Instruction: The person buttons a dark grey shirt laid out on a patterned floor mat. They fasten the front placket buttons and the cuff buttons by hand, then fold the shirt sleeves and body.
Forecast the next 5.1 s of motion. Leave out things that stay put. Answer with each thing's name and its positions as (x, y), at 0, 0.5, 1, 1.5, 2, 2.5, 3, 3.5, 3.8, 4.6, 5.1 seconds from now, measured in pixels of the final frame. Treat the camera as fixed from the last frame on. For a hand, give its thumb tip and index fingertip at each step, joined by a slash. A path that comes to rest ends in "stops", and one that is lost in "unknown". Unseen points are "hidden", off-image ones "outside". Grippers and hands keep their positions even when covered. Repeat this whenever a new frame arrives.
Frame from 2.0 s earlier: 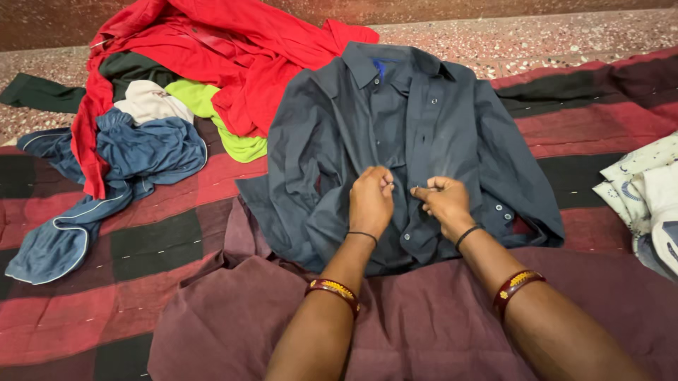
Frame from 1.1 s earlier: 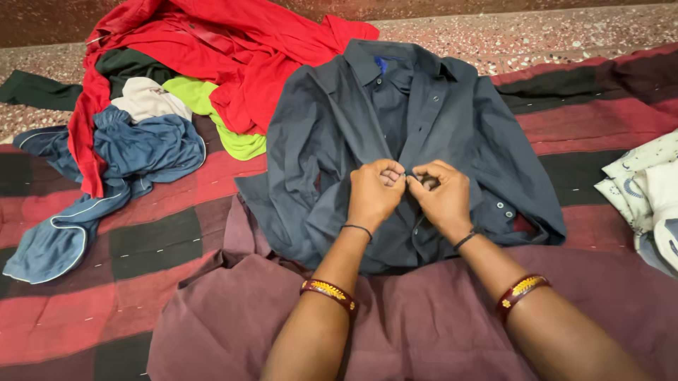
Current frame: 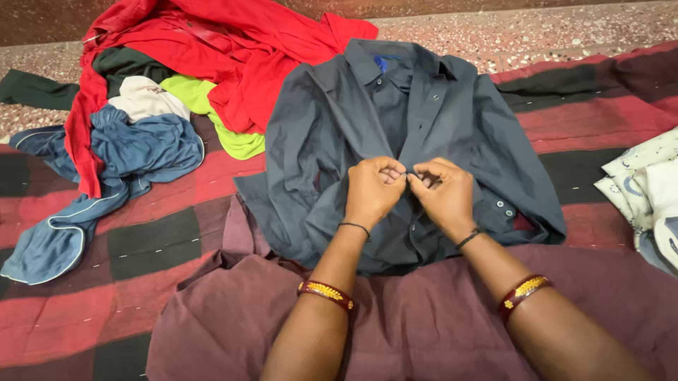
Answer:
dark grey button-up shirt: (405, 161) (404, 160) (405, 161) (405, 162) (406, 162) (406, 164) (406, 163) (407, 164) (408, 164) (404, 166) (406, 185)
left hand: (404, 175)/(401, 170) (399, 175)/(399, 169) (399, 172)/(401, 171) (399, 174)/(394, 167) (398, 175)/(386, 169) (395, 178)/(384, 172) (396, 179)/(392, 177) (398, 180)/(397, 178) (399, 180)/(397, 178) (353, 200)/(351, 162) (333, 232)/(332, 226)
right hand: (412, 175)/(416, 169) (419, 177)/(414, 170) (406, 180)/(410, 175) (409, 178)/(409, 175) (409, 179)/(410, 173) (407, 181)/(404, 178) (412, 184)/(407, 183) (416, 181)/(411, 181) (416, 179)/(412, 181) (432, 191)/(444, 153) (459, 210)/(464, 209)

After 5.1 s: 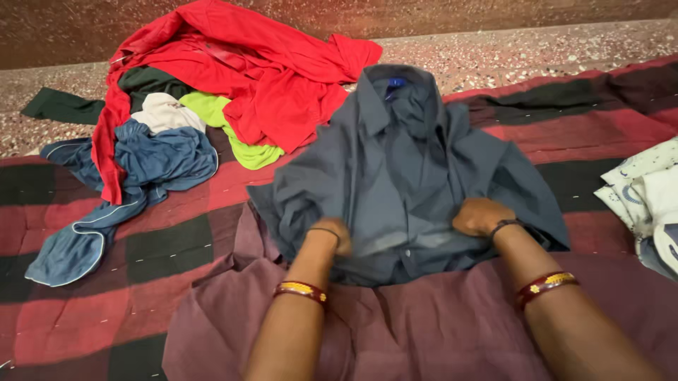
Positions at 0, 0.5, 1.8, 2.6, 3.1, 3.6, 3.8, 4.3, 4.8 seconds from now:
left hand: (338, 240)/(336, 233) (393, 195)/(374, 201) (396, 197)/(395, 189) (345, 199)/(349, 189) (361, 182)/(360, 176) (389, 198)/(393, 185) (392, 200)/(395, 191) (394, 185)/(393, 183) (408, 187)/(406, 182)
right hand: (462, 218)/(468, 217) (428, 190)/(438, 208) (422, 188)/(427, 189) (429, 182)/(433, 185) (431, 184)/(437, 181) (425, 183)/(428, 185) (420, 190)/(424, 191) (427, 181)/(432, 179) (416, 192)/(421, 184)

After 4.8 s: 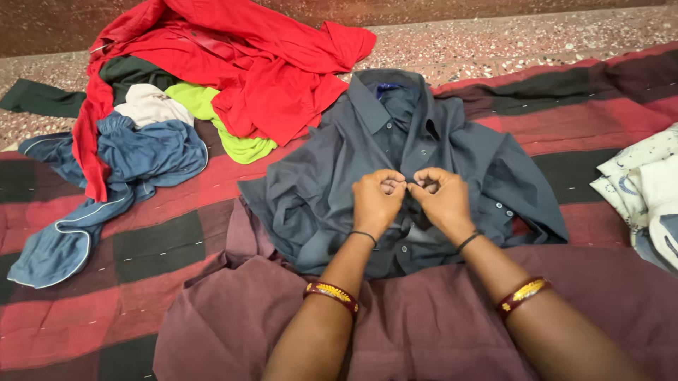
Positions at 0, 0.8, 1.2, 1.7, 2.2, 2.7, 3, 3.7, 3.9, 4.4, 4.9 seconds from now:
left hand: (403, 182)/(401, 177) (405, 183)/(403, 180) (399, 181)/(398, 178) (404, 181)/(400, 179) (398, 183)/(392, 178) (397, 186)/(388, 177) (402, 191)/(393, 178) (414, 236)/(410, 228) (411, 235)/(407, 227) (407, 235)/(404, 226) (392, 167)/(408, 151)
right hand: (411, 187)/(416, 179) (413, 186)/(416, 177) (416, 183)/(410, 179) (411, 186)/(411, 182) (407, 188)/(407, 183) (410, 187)/(407, 186) (414, 186)/(409, 187) (429, 177)/(438, 169) (441, 178)/(436, 151) (443, 188)/(436, 182) (435, 184)/(427, 176)

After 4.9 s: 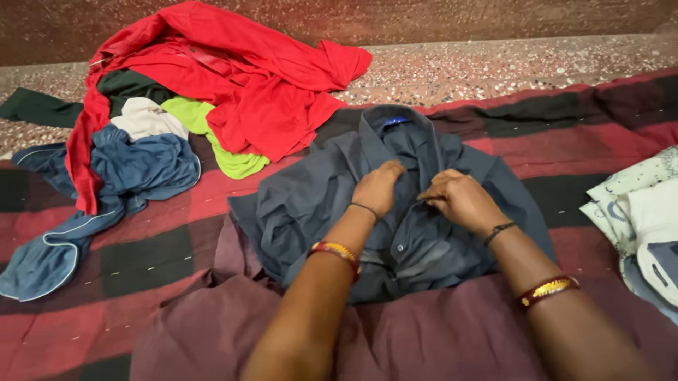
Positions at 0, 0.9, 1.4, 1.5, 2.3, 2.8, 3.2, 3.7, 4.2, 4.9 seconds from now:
left hand: (387, 186)/(403, 170) (376, 177)/(377, 159) (375, 176)/(371, 167) (381, 182)/(376, 170) (388, 200)/(391, 187) (392, 202)/(396, 195) (391, 207)/(395, 193) (395, 207)/(385, 192) (393, 200)/(380, 181) (391, 199)/(383, 181)
right hand: (429, 205)/(422, 197) (428, 194)/(420, 186) (409, 234)/(400, 231) (408, 229)/(397, 226) (407, 217)/(400, 209) (405, 214)/(407, 203) (406, 211)/(409, 197) (409, 212)/(404, 197) (410, 206)/(404, 191) (406, 205)/(409, 198)

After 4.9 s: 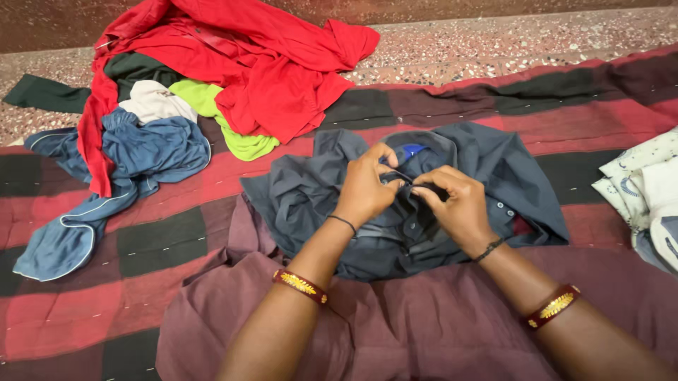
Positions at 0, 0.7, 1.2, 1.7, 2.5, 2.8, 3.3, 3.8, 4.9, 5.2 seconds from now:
left hand: (399, 183)/(391, 165) (401, 187)/(395, 173) (401, 189)/(393, 173) (403, 185)/(388, 170) (405, 186)/(390, 168) (402, 172)/(396, 157) (406, 166)/(401, 162) (413, 175)/(410, 167) (411, 183)/(415, 174) (407, 184)/(415, 172)
right hand: (416, 189)/(418, 182) (416, 192)/(412, 177) (419, 193)/(412, 179) (420, 188)/(412, 173) (418, 183)/(412, 173) (419, 182)/(419, 173) (425, 196)/(430, 194) (423, 193)/(428, 192) (426, 189)/(428, 181) (425, 188)/(429, 178)

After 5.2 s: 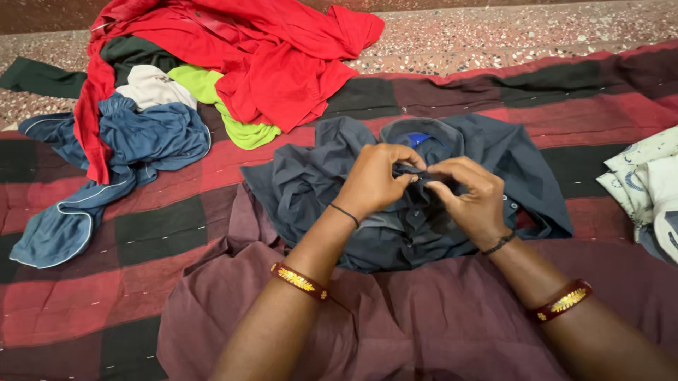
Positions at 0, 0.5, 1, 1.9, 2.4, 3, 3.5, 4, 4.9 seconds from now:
left hand: (411, 175)/(419, 163) (414, 178)/(411, 161) (413, 179)/(400, 158) (370, 204)/(390, 155) (368, 156)/(371, 134) (387, 158)/(379, 147) (379, 122)/(374, 113) (401, 165)/(397, 155) (408, 179)/(404, 165)
right hand: (429, 179)/(433, 169) (428, 182)/(422, 165) (427, 183)/(421, 169) (452, 204)/(434, 174) (470, 164)/(461, 158) (470, 156)/(472, 147) (476, 143)/(474, 137) (444, 174)/(438, 168) (428, 187)/(424, 177)

